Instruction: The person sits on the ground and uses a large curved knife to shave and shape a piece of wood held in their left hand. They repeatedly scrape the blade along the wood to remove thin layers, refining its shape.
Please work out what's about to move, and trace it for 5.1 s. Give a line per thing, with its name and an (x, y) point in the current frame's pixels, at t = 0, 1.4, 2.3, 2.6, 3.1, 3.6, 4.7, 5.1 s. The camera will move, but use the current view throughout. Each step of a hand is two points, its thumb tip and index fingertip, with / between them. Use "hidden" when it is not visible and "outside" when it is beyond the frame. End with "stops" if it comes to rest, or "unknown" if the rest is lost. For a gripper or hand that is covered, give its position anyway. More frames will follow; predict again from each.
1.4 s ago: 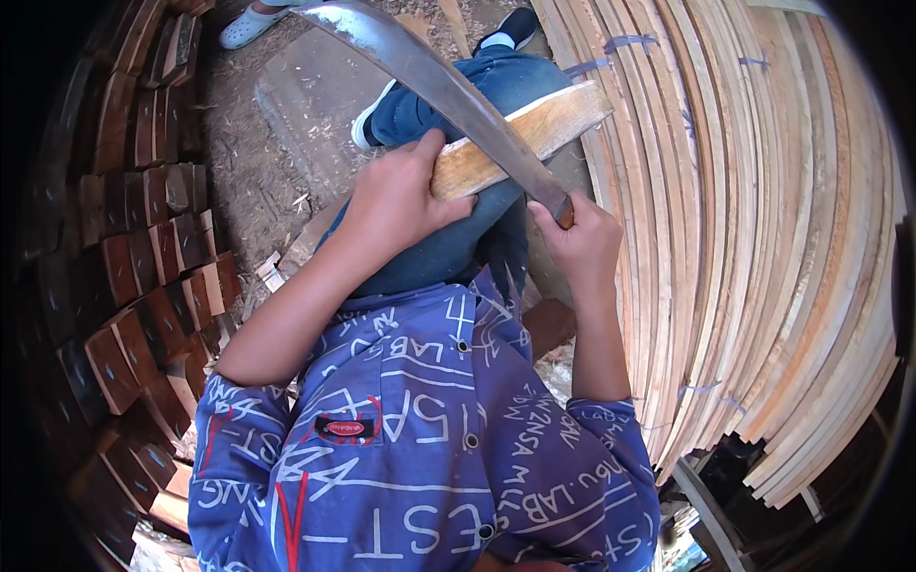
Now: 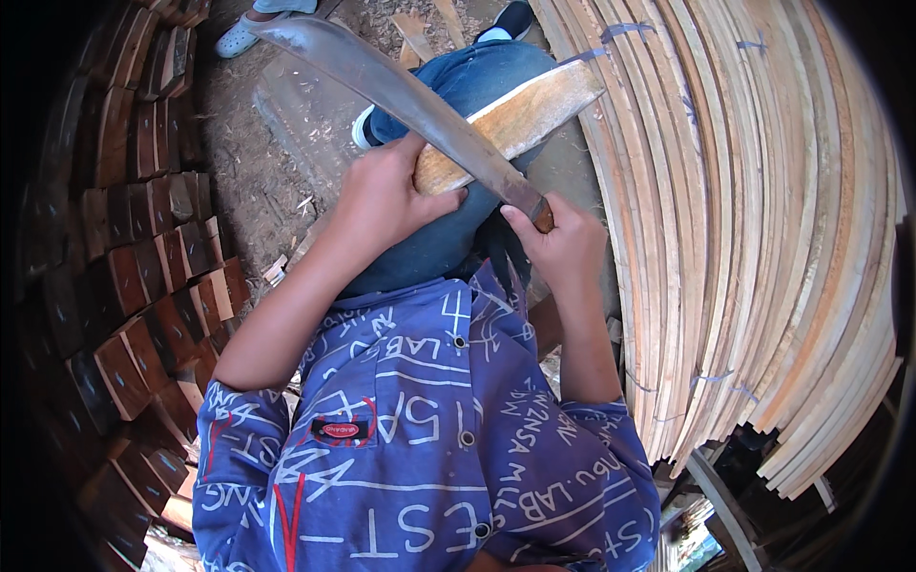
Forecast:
large curved knife with wooden handle: (429, 114) (459, 130) (448, 123) (655, 114) (451, 117) (491, 117) (710, 142) (615, 99)
pale flat piece of wood: (507, 127) (508, 128) (507, 130) (506, 127) (512, 124) (519, 126) (510, 123) (486, 119)
left hand: (453, 194)/(433, 144) (458, 194)/(423, 158) (458, 193)/(421, 155) (458, 192)/(421, 151) (463, 190)/(434, 123) (474, 192)/(436, 139) (464, 184)/(422, 151) (440, 192)/(408, 134)
right hand: (502, 210)/(547, 222) (520, 224)/(563, 237) (518, 213)/(562, 226) (621, 206)/(637, 234) (571, 185)/(582, 177) (605, 204)/(610, 196) (666, 205)/(674, 228) (553, 183)/(564, 176)

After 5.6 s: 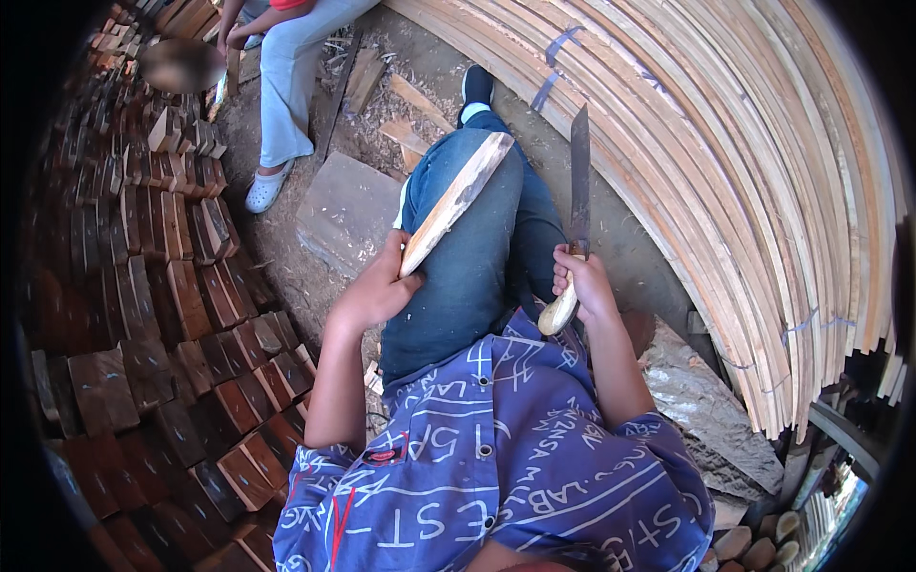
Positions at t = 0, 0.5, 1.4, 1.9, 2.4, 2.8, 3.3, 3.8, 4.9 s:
large curved knife with wooden handle: (580, 217) (575, 136) (402, 173) (385, 182) (460, 149) (463, 152) (394, 173) (387, 225) (414, 230)
pale flat piece of wood: (454, 203) (463, 207) (462, 204) (462, 207) (475, 211) (472, 214) (485, 203) (470, 196) (467, 196)
left hand: (415, 276)/(415, 250) (444, 265)/(434, 276) (449, 253)/(442, 269) (451, 258)/(444, 269) (466, 262)/(457, 267) (459, 279)/(453, 264) (449, 279)/(455, 257) (457, 277)/(462, 255) (473, 276)/(473, 261)
right hand: (555, 249)/(558, 249) (542, 232)/(546, 230) (504, 219)/(514, 205) (486, 238)/(502, 231) (487, 251)/(521, 258) (499, 255)/(520, 267) (487, 264)/(507, 260) (498, 244)/(514, 230) (523, 259)/(543, 248)

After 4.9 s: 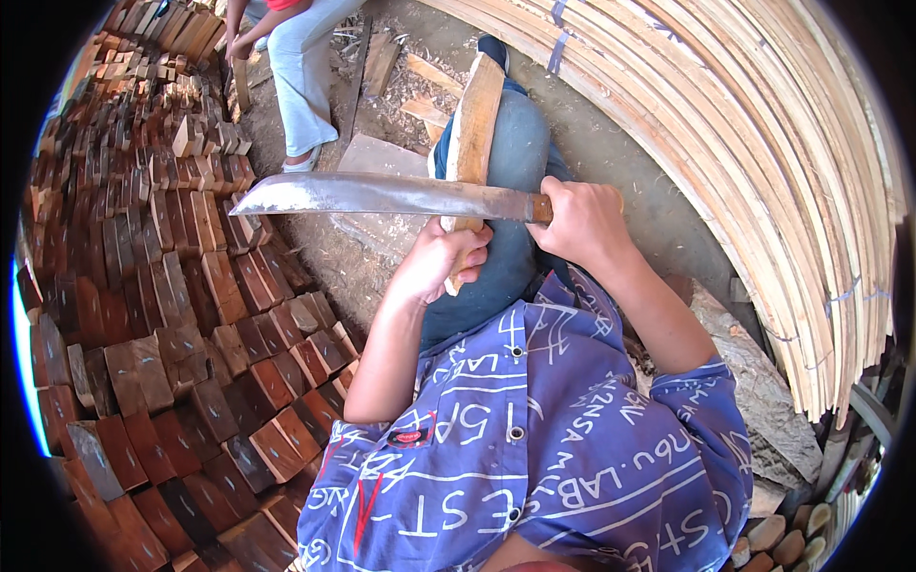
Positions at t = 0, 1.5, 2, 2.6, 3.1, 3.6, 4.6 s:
large curved knife with wooden handle: (422, 197) (433, 138) (444, 193) (453, 177) (495, 84) (462, 144) (483, 162)
pale flat piece of wood: (469, 157) (508, 164) (513, 166) (496, 159) (503, 169) (483, 177) (496, 184)
left hand: (482, 237)/(483, 222) (513, 245)/(515, 221) (512, 245)/(513, 224) (506, 238)/(506, 214) (507, 249)/(513, 226) (461, 263)/(444, 232) (458, 254)/(441, 229)
right hand: (537, 219)/(556, 206) (575, 192)/(584, 183) (567, 186)/(573, 170) (576, 197)/(579, 179) (595, 176)/(606, 170) (567, 202)/(581, 195) (609, 179)/(610, 161)

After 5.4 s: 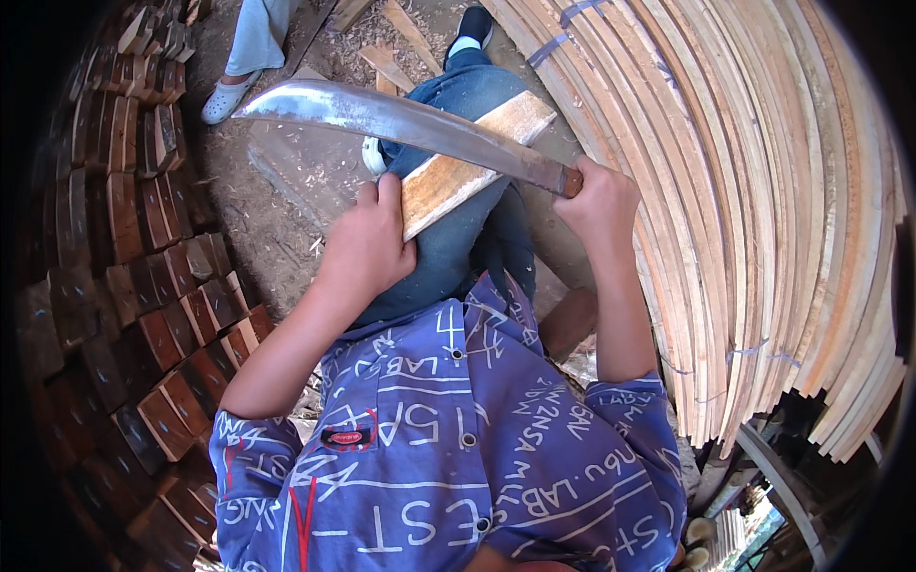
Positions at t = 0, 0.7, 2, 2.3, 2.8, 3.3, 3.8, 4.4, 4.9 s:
large curved knife with wooden handle: (441, 132) (668, 136) (479, 109) (479, 136) (720, 180) (452, 123) (694, 156) (434, 108) (636, 114)
pale flat piece of wood: (472, 166) (479, 161) (481, 159) (480, 162) (480, 154) (475, 155) (469, 156) (435, 187) (410, 188)
left hand: (399, 232)/(389, 195) (400, 227)/(393, 195) (400, 228)/(393, 191) (402, 231)/(393, 193) (398, 231)/(390, 193) (397, 226)/(394, 187) (387, 226)/(392, 189) (383, 280)/(397, 254) (361, 291)/(375, 260)
right hand: (565, 185)/(575, 178) (648, 231)/(654, 250) (595, 200)/(606, 199) (611, 187)/(615, 177) (701, 256)/(702, 273) (563, 198)/(573, 186) (667, 221)/(667, 233) (522, 212)/(535, 216) (624, 188)/(627, 198)

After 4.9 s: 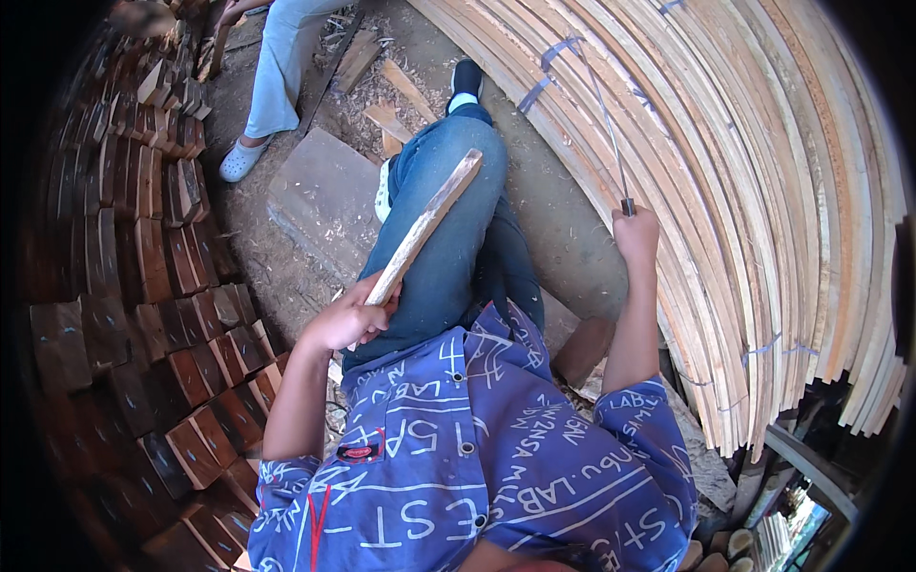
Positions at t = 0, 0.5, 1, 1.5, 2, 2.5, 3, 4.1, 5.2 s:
large curved knife with wooden handle: (613, 143) (386, 172) (438, 176) (414, 157) (429, 156) (403, 160) (415, 163) (459, 130) (435, 137)
pale flat piece of wood: (419, 233) (428, 230) (443, 230) (435, 228) (439, 227) (436, 222) (439, 218) (426, 213) (439, 206)
left hand: (383, 325)/(394, 298) (390, 318)/(403, 295) (401, 315)/(418, 288) (400, 313)/(416, 286) (402, 313)/(416, 286) (400, 304)/(414, 281) (404, 299)/(423, 276) (391, 302)/(417, 275) (405, 294)/(426, 268)
right hand: (612, 212)/(616, 222) (500, 233)/(509, 226) (544, 224)/(548, 207) (527, 222)/(535, 217) (533, 226)/(542, 220) (528, 219)/(538, 211) (532, 219)/(539, 213) (548, 204)/(554, 202) (531, 212)/(541, 205)

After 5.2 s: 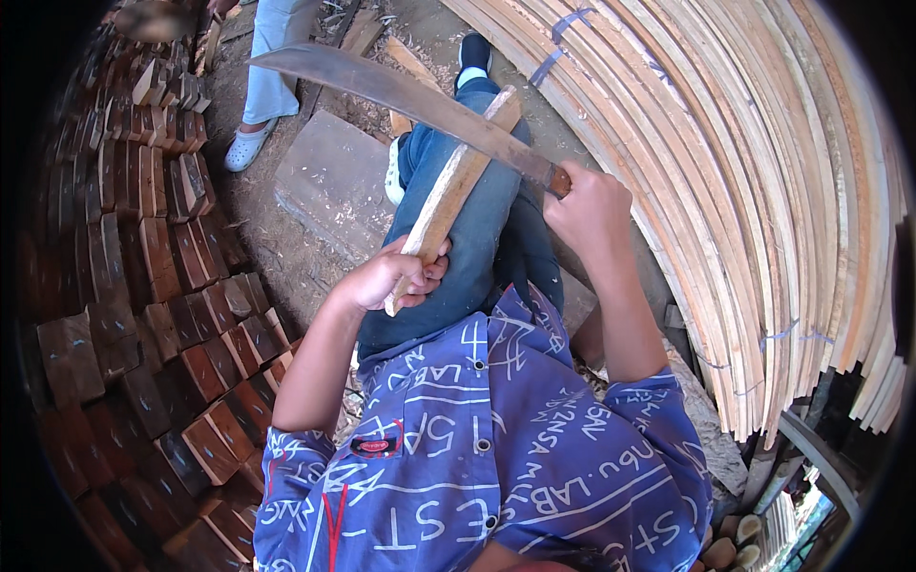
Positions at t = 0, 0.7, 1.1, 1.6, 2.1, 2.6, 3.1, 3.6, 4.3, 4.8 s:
large curved knife with wooden handle: (444, 114) (419, 113) (448, 140) (481, 112) (480, 102) (500, 86) (421, 138) (513, 104) (638, 181) (481, 91)
pale flat piece of wood: (452, 187) (450, 180) (471, 205) (454, 194) (470, 186) (485, 171) (490, 171) (463, 182) (443, 147) (463, 142)
left hand: (419, 282)/(441, 254) (409, 283)/(437, 254) (424, 283)/(453, 257) (413, 286)/(439, 258) (432, 280)/(455, 251) (449, 263)/(474, 236) (449, 267)/(473, 237) (422, 261)/(423, 231) (397, 212)/(374, 177) (426, 190)/(384, 153)
right hand: (550, 191)/(561, 183) (538, 197)/(549, 194) (573, 196)/(579, 189) (575, 187)/(581, 180) (584, 181)/(592, 174) (589, 181)/(596, 177) (553, 200)/(560, 186) (571, 223)/(582, 228) (608, 221)/(586, 255) (517, 191)/(554, 216)

